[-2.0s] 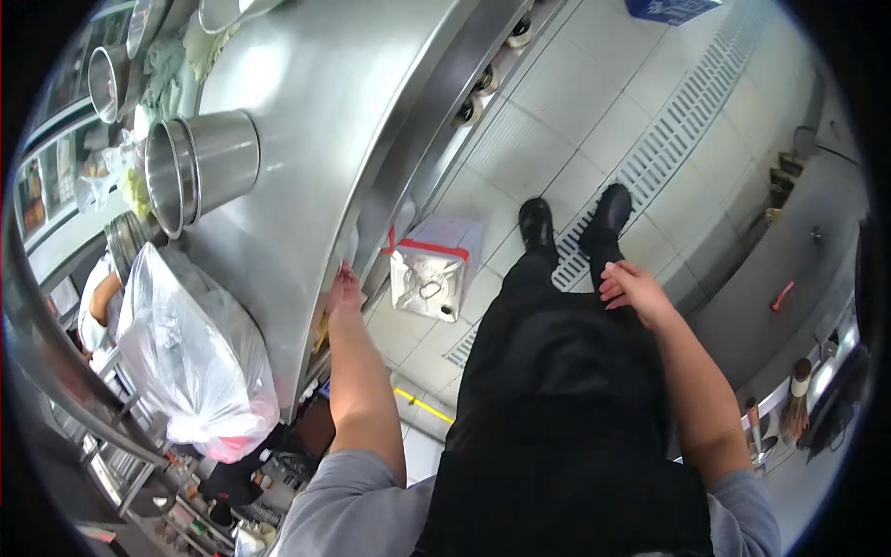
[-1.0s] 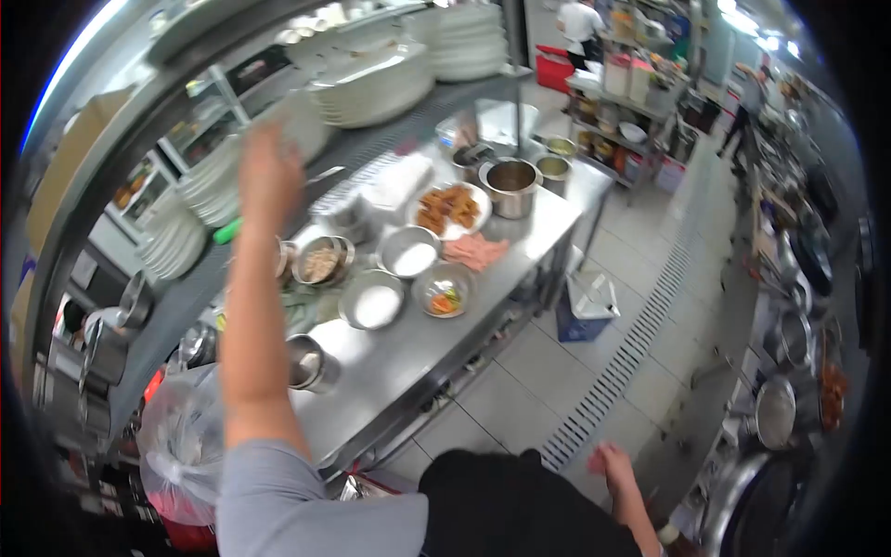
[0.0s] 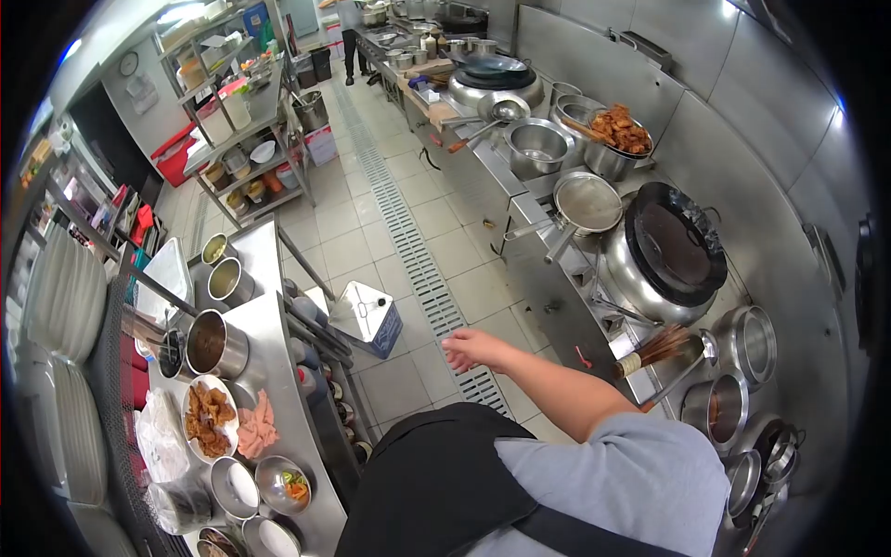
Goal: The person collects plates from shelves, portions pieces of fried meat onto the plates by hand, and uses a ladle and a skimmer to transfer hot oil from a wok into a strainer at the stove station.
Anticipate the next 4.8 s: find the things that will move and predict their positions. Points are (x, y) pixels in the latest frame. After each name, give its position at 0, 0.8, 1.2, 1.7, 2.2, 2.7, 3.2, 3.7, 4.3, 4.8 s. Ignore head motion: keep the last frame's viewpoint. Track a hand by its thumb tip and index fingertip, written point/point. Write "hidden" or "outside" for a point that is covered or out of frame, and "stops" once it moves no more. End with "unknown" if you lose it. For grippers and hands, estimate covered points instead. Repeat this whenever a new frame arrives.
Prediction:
small square white bowl: hidden (475, 183) (510, 182) (527, 153) (551, 140) (558, 143) (560, 142) (557, 146) stops
piece of fried meat: hidden hidden hidden (599, 117) (550, 142) (561, 146) (565, 143) (558, 152) stops
piece of fried meat: hidden hidden hidden hidden hidden (614, 98) (574, 114) (554, 142) stops
piece of fried meat: hidden hidden hidden hidden hidden hidden hidden (595, 131) (591, 118) (547, 144)
left hand: (185, 483)/(174, 474) (402, 192)/(399, 188) (518, 118)/(521, 107) (599, 119)/(602, 116) (583, 115)/(592, 115) (606, 98)/(612, 99) (578, 108)/(580, 113) (590, 132)/(600, 129) (588, 108)/(588, 112) (568, 121)/(571, 123)
right hand: (442, 343)/(445, 352) (500, 190)/(495, 176) (526, 185)/(525, 183) (541, 156)/(541, 163) (568, 144)/(565, 149) (573, 147)/(570, 155) (577, 145)/(574, 152) (574, 152)/(571, 157) unknown

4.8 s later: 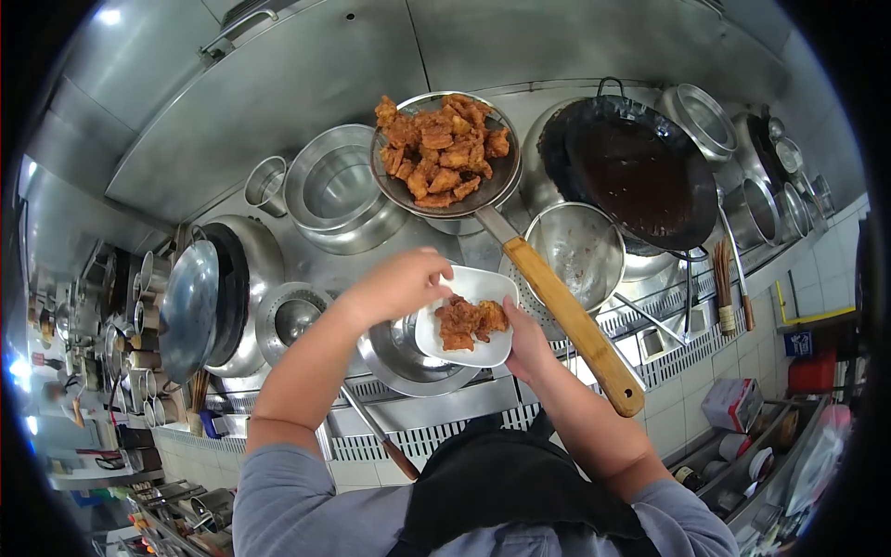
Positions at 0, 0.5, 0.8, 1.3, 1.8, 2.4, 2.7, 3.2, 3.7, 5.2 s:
small square white bowl: (466, 316) (482, 322) (482, 321) (460, 344) (386, 462) outside outside outside hidden hidden
piece of fried meat: (491, 317) (506, 325) (507, 326) (486, 342) hidden hidden hidden hidden hidden hidden
piece of fried meat: (455, 330) (470, 336) (471, 334) (451, 360) hidden hidden hidden hidden hidden hidden
piece of fried meat: hidden (447, 175) (447, 169) (454, 319) (364, 450) outside outside hidden hidden hidden
left hand: (445, 285)/(445, 276) (442, 184)/(432, 173) (435, 177)/(423, 172) (432, 320)/(426, 307) (351, 507)/(352, 494) outside outside outside outside outside
right hand: (505, 299)/(486, 296) (525, 309)/(507, 306) (526, 309)/(507, 303) (502, 323)/(482, 318) (401, 423)/(394, 421) (279, 549)/(290, 541) (287, 520)/(291, 510) (245, 502)/(248, 495) (232, 501)/(234, 494) outside

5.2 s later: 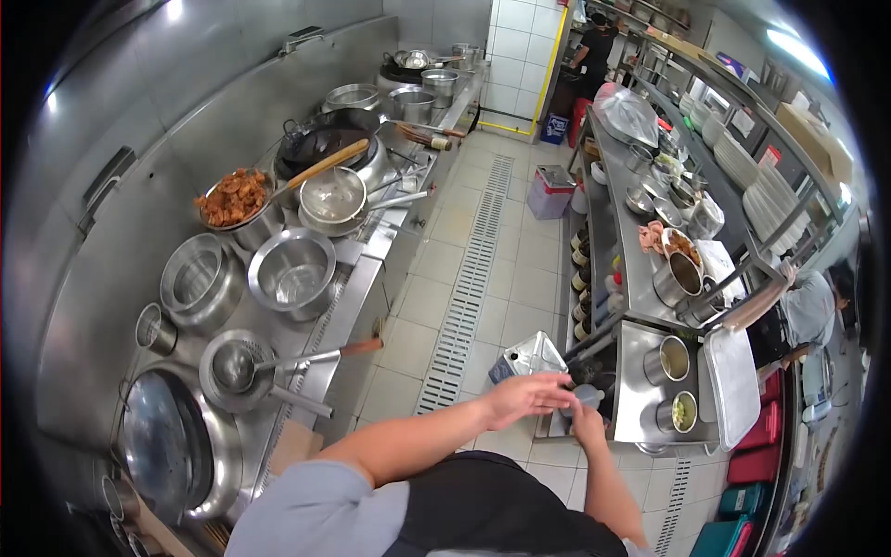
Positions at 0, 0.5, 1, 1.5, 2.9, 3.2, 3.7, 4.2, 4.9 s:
wire skimmer with wooden handle: (276, 194) (276, 194) (276, 194) (276, 194) (276, 194) (276, 194) (276, 194) (274, 191) (302, 146)
white oval plate: hidden hidden (752, 174) (764, 178) (623, 229) (627, 248) (645, 215) stops
steel bowl of chopped vegetables: (639, 202) (639, 202) (639, 202) (639, 202) (624, 173) (626, 161) hidden hidden hidden
steel bowl of white powder: hidden (651, 191) (651, 191) (651, 191) (647, 167) (649, 157) hidden hidden hidden
steel bowl of white powder: hidden (666, 218) (666, 218) (666, 218) (650, 190) (650, 180) hidden hidden hidden
pile of dark fried meat: (234, 198) (234, 198) (234, 198) (234, 198) (234, 198) (234, 198) (234, 198) (237, 193) (240, 159)
left hand: (558, 388)/(569, 380) (509, 288)/(513, 274) (490, 207)/(488, 206) (560, 164)/(562, 166) (634, 173)/(644, 175) (638, 165)/(649, 166) (631, 158)/(645, 156) (612, 167)/(624, 174) (614, 201)/(624, 204)
right hand: (566, 404)/(572, 395) (616, 224)/(604, 225) (732, 154)/(740, 163) (742, 144)/(750, 145) (619, 172)/(627, 171) (615, 196)/(619, 199) (573, 205)/(572, 216) (289, 179)/(285, 197) (345, 137)/(347, 137)

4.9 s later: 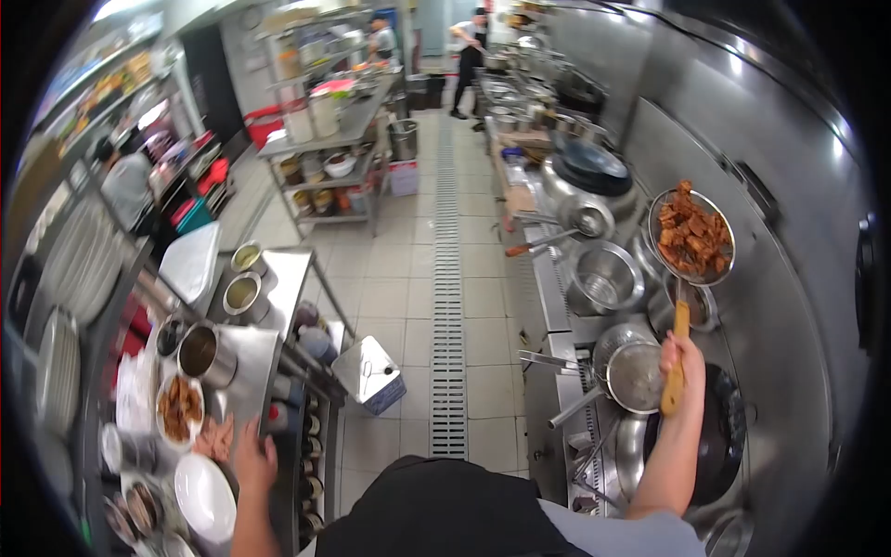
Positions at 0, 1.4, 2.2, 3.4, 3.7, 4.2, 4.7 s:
wire skimmer with wooden handle: (684, 288) (141, 505) (136, 485) (101, 445) (95, 412) (139, 405) (605, 451)
pile of dark fried meat: (692, 233) (155, 480) (165, 488) (200, 491) stops
left hand: (266, 440)/(256, 416) (189, 495)/(174, 485) (200, 499)/(164, 500) (153, 429)/(142, 413) (175, 421)/(165, 396) (179, 432)/(172, 412) (252, 386)/(251, 371)
right hand: (671, 334)/(672, 341) (219, 481)/(224, 473) (214, 473)/(215, 468) (197, 454)/(198, 447) (202, 429)/(197, 411) (293, 468)/(270, 430) (554, 555)/(596, 527)

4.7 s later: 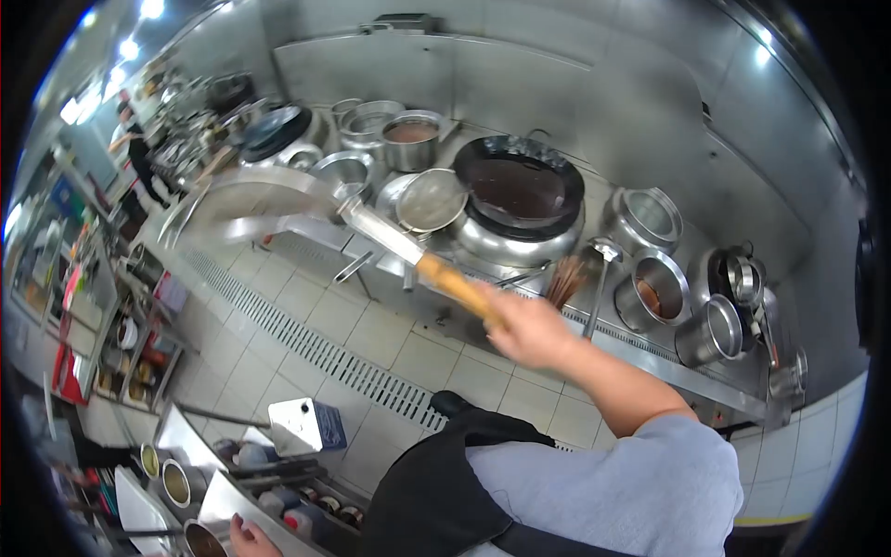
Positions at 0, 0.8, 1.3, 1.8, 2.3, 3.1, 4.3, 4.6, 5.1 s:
wire skimmer with wooden handle: (355, 213) (605, 127) (421, 115) (377, 140) hidden hidden hidden hidden hidden
left hand: (247, 519)/(234, 511) (280, 424)/(271, 417) (309, 475)/(298, 471) (378, 544)/(366, 547) outside outside outside outside outside
right hand: (496, 328)/(481, 278) (614, 177)/(616, 167) (412, 141)/(413, 145) (384, 152)/(377, 158) (314, 474)/(313, 475) outside outside outside outside

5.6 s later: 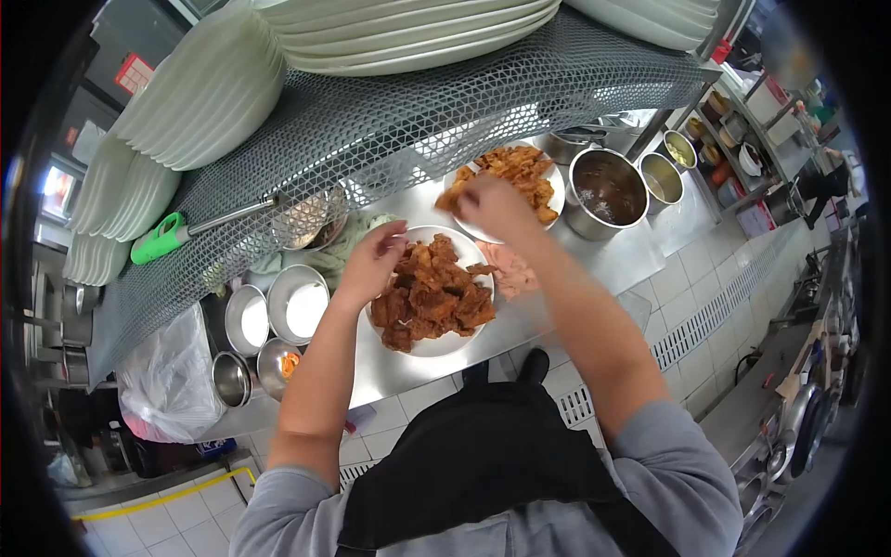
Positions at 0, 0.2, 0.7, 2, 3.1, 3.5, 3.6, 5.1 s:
white oval plate: (430, 291) (430, 291) (430, 291) (410, 309) (603, 324) (730, 286) (744, 281) (796, 174)
white plate of golden fried meat: (505, 191) (505, 191) (505, 191) (503, 187) (738, 267) (822, 309) (824, 309) (801, 127)
pile of dark fried meat: (432, 292) (432, 292) (432, 292) (414, 312) (636, 329) (750, 288) (762, 283) (802, 168)
left hand: (400, 247)/(403, 226) (385, 266)/(386, 249) (384, 362)/(387, 363) (393, 360)/(396, 343) (584, 353)/(561, 324) (711, 320)/(703, 311) (727, 311)/(719, 306) (793, 186)/(789, 184)
right hand: (461, 204)/(468, 201) (483, 169)/(489, 167) (487, 272)/(490, 261) (542, 230)/(539, 216) (748, 320)/(744, 309) (814, 346)/(812, 340) (817, 344)/(815, 339) (808, 146)/(806, 143)

